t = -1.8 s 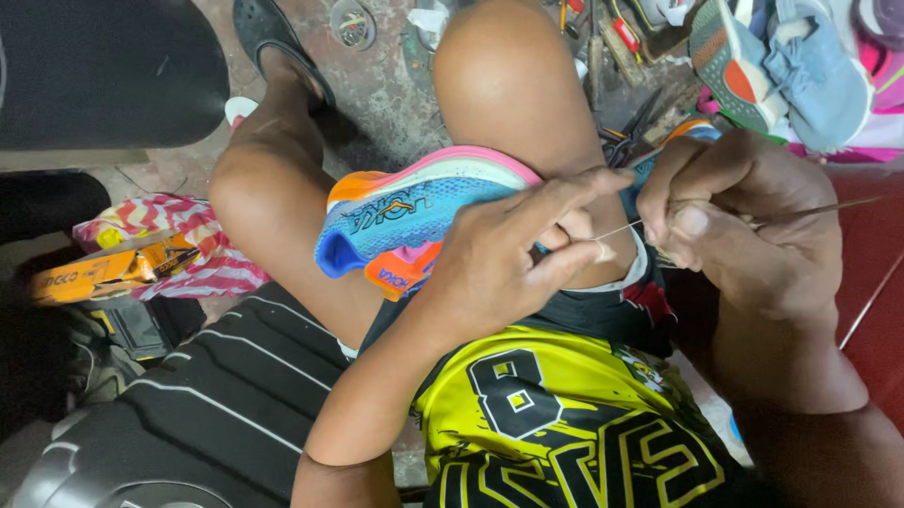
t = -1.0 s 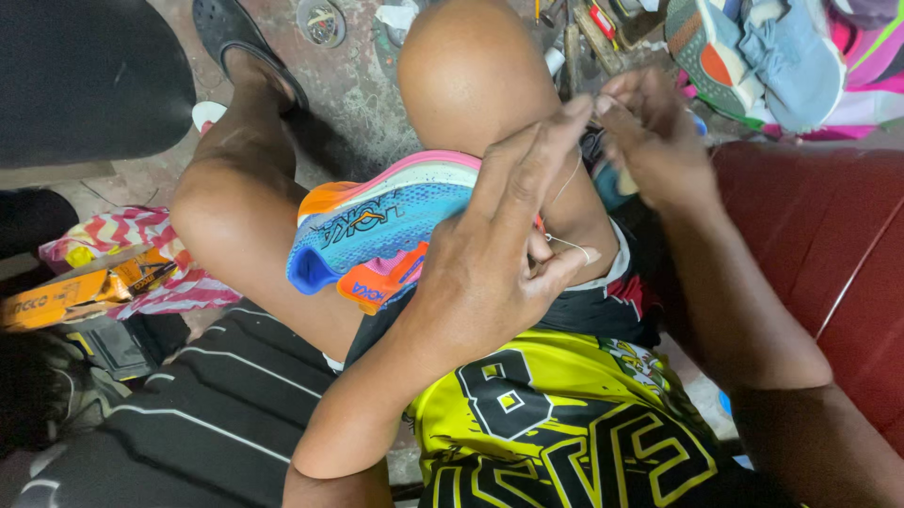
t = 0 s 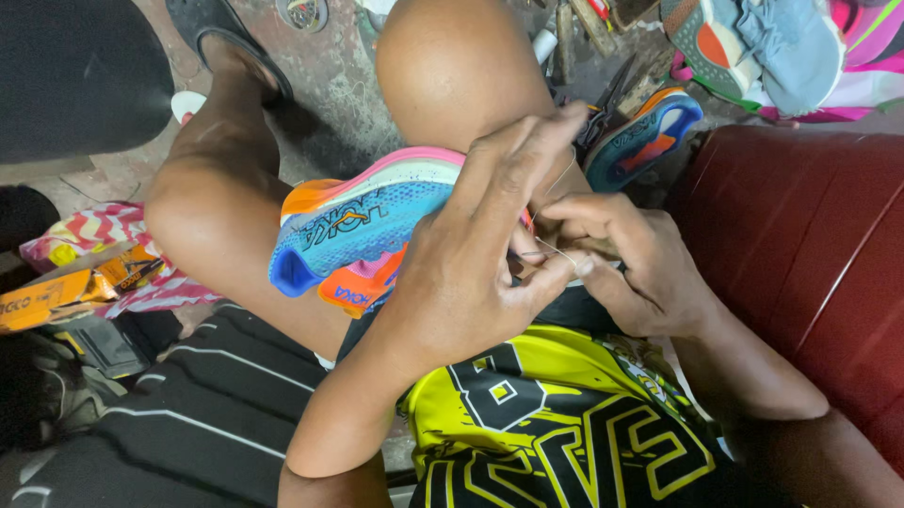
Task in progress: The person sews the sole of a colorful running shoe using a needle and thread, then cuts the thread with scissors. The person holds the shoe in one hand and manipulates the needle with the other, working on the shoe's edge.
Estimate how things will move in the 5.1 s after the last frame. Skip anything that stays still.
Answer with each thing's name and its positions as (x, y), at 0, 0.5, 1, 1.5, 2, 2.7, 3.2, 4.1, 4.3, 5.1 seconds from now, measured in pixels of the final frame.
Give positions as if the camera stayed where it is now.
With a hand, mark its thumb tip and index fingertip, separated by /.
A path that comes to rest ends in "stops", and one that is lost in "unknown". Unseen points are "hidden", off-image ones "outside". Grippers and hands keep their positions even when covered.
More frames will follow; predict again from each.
blue, pink and orange running shoe: (370, 223) (418, 221) (397, 221) (395, 220) (413, 209) (414, 217) (411, 226) (415, 228) (410, 226) (396, 238)
wooden-handled sewing awl: (621, 227) (602, 225) (593, 198) (597, 208) (584, 197) (592, 221) (610, 225) (654, 233) (643, 257) (602, 225)
white sewing thread: (557, 250) (587, 213) (590, 178) (590, 191) (280, 285) (261, 295) (577, 244) (572, 260) (558, 319) (507, 299)
left hand: (577, 262)/(570, 119) (308, 320)/(317, 292) (352, 291)/(337, 295) (351, 300)/(323, 300) (209, 299)/(204, 307) (383, 277)/(388, 262) (395, 261)/(388, 235) (422, 260)/(412, 223) (420, 256)/(402, 218) (402, 260)/(373, 227)
right hand: (576, 257)/(564, 214) (540, 257)/(570, 188) (539, 224)/(569, 157) (531, 231)/(564, 164) (532, 221)/(556, 164) (531, 242)/(547, 174) (617, 303)/(602, 167) (622, 248)/(622, 252) (619, 272)/(619, 268) (582, 230)/(581, 243)

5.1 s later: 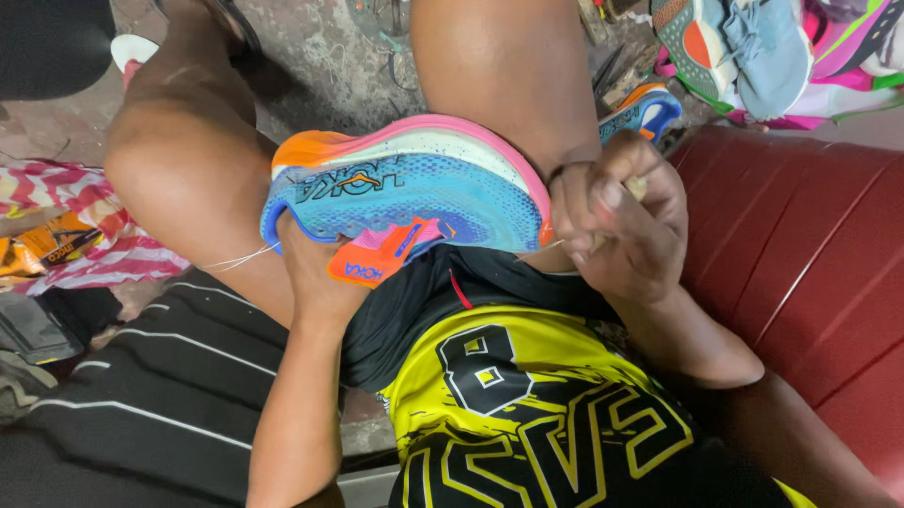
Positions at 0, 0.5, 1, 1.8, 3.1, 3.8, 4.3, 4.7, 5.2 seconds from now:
blue, pink and orange running shoe: (407, 195) (391, 187) (349, 172) (381, 178) (349, 181) (348, 163) (375, 178) stops
wooden-handled sewing awl: (636, 186) (708, 208) (602, 263) (552, 172) (594, 197) (566, 184) (619, 185) (642, 192) (637, 211)
white sewing thread: (545, 248) (604, 228) (179, 385) (179, 385) hidden (541, 174) (553, 191) (547, 196) (563, 207)
left hand: (410, 218)/(383, 180) (398, 226)/(356, 164) (360, 212)/(318, 177) (338, 223)/(320, 158) (379, 215)/(350, 182) (369, 208)/(350, 179) (393, 212)/(367, 172) (402, 210)/(374, 172) (399, 206)/(375, 170)
right hand: (616, 190)/(610, 205) (744, 161)/(732, 173) (487, 331)/(530, 144) (463, 177)/(474, 86) (544, 185)/(555, 178) (540, 168)/(555, 162) (577, 198)/(568, 197) (579, 212)/(577, 180) (592, 221)/(597, 220)

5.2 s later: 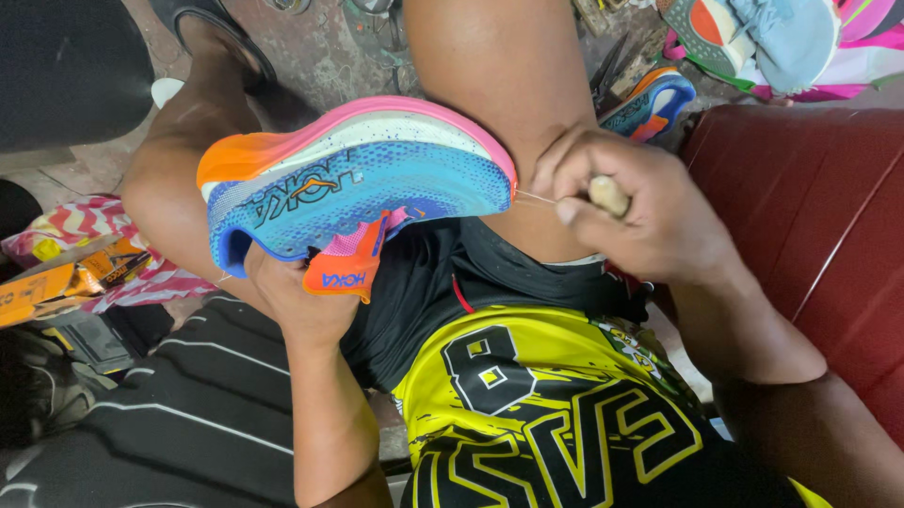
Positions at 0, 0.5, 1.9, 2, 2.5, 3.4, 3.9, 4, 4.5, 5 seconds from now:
blue, pink and orange running shoe: (353, 190) (360, 192) (320, 213) (328, 217) (289, 175) (276, 114) (270, 102) (276, 97) (301, 131) (317, 127)
wooden-handled sewing awl: (607, 195) (600, 166) (485, 203) (485, 209) (739, 105) outside outside stops
large dark metal scissors: (609, 68) (609, 68) (609, 68) (609, 68) (609, 68) (609, 68) (609, 68) (609, 68) (618, 73) (636, 27)
white sewing thread: (537, 198) (531, 202) (344, 301) hidden hidden hidden hidden hidden hidden hidden
left hand: (378, 214)/(347, 183) (370, 211)/(352, 184) (312, 187)/(314, 161) (320, 186)/(320, 156) (397, 211)/(385, 153) (495, 5)/outside outside outside (414, 71)/(396, 38) (332, 165)/(311, 145)
right hand: (566, 209)/(570, 207) (561, 169)/(573, 183) (415, 270)/(403, 184) (414, 271)/(400, 189) (848, 46)/(766, 15) outside (569, 16)/(570, 12) (547, 86)/(553, 93) (546, 79)/(556, 78) (573, 100)/(576, 100)

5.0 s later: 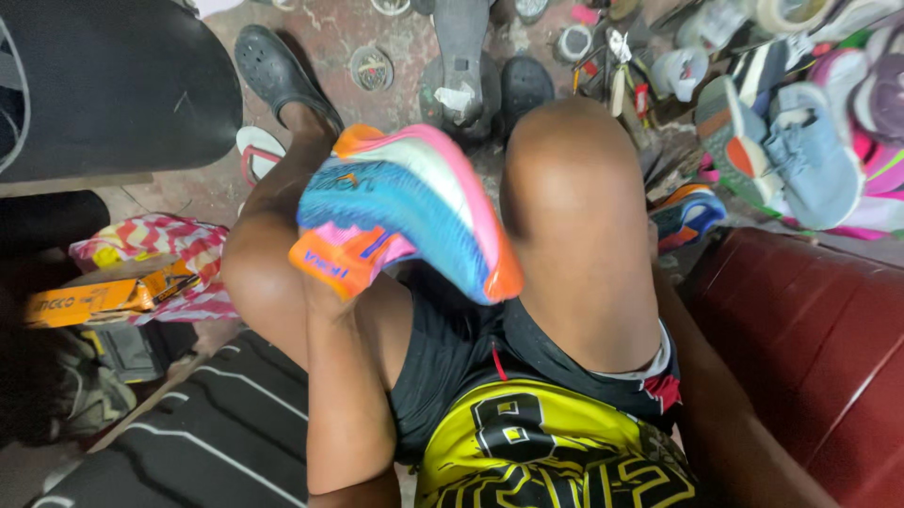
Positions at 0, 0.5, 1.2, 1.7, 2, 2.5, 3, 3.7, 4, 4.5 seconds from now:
blue, pink and orange running shoe: (407, 212) (454, 244) (414, 265) (393, 264) (382, 276) stops
large dark metal scissors: (690, 162) (730, 156) (336, 391) (418, 304) (471, 324) (459, 398) (461, 392) (468, 405) (456, 405) (445, 393)
white sewing thread: hidden hidden hidden (339, 247) (331, 258) (330, 257) (375, 350) (373, 355) stops
left hand: (407, 239)/(394, 221) (443, 254)/(440, 223) (370, 338)/(363, 330) (391, 343)/(376, 336) (383, 351)/(367, 352) (361, 362)/(349, 356) (376, 356)/(363, 356) (374, 360)/(359, 367) stops
right hand: (611, 200)/(613, 200) (646, 233)/(644, 181) (434, 319)/(424, 291) (492, 331)/(492, 326) (537, 366)/(547, 367) (543, 429)/(557, 422) (549, 417)/(562, 415) (551, 433)/(565, 430) (534, 429)/(551, 427) (524, 419)/(537, 417)

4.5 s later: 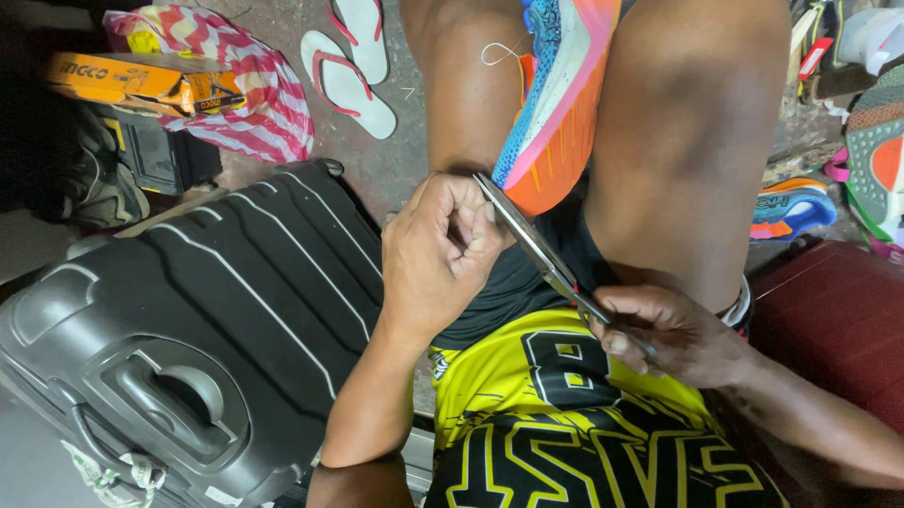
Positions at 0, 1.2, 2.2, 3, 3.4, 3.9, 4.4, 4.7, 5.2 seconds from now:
blue, pink and orange running shoe: (559, 96) (600, 88) (642, 138) (703, 147) (711, 241) (708, 143) (761, 30) outside outside
large dark metal scissors: (557, 271) (804, 123) (885, 119) outside outside outside outside outside outside
white sewing thread: (492, 206) hidden (492, 250) hidden hidden (685, 253) (685, 253) (685, 253) (623, 235)
left hand: (489, 211)/(472, 212) (653, 209)/(637, 158) (441, 186)/(441, 169) (597, 241)/(615, 181) (687, 235)/(677, 207) (748, 147)/(757, 105) (447, 148)/(455, 142) (593, 189)/(564, 117) (632, 231)/(610, 244)
right hand: (600, 342)/(610, 347) (678, 230)/(691, 195) (799, 190)/(834, 187) (861, 136)/(903, 135) outside (772, 115)/(819, 118) outside outside outside

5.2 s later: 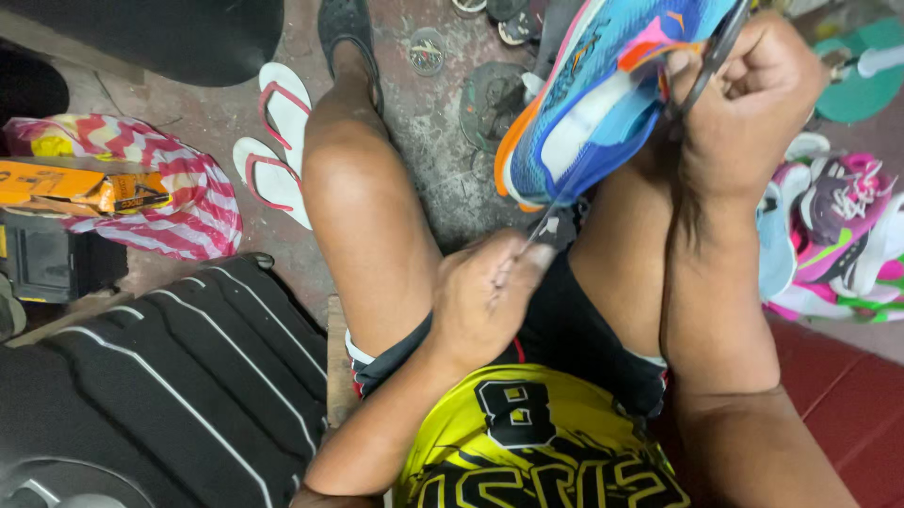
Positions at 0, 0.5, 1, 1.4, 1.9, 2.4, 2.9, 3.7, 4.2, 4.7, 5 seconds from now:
blue, pink and orange running shoe: (605, 96) (583, 110) (574, 118) (554, 115) (537, 106) (523, 116) (517, 118) (543, 44) (500, 100) (523, 103) (525, 98)
large dark metal scissors: (720, 42) (693, 45) (679, 46) (642, 40) (615, 45) (651, 108) (632, 246) (627, 114) (582, 145) (591, 172) (590, 185)
white sewing thread: (544, 223) (523, 163) (554, 209) (542, 242) (519, 230) (512, 225) (522, 225) (519, 239) (518, 248) (534, 263) (534, 262)
left hand: (540, 252)/(524, 267) (547, 229)/(496, 147) (567, 283)/(523, 232) (550, 276)/(528, 246) (538, 261)/(518, 226) (538, 254)/(516, 220) (543, 246)/(516, 225) (570, 240)/(556, 200) (553, 253)/(526, 238) (556, 262)/(530, 253) (561, 270)/(529, 249)
right hand: (684, 50)/(707, 78) (657, 67)/(675, 95) (629, 106)/(646, 135) (603, 90)/(622, 109) (575, 96)/(599, 122) (630, 192)/(650, 198) (647, 332)/(712, 338) (568, 153)/(642, 170) (540, 164)/(574, 141) (556, 179)/(575, 142) (560, 218)/(607, 216)

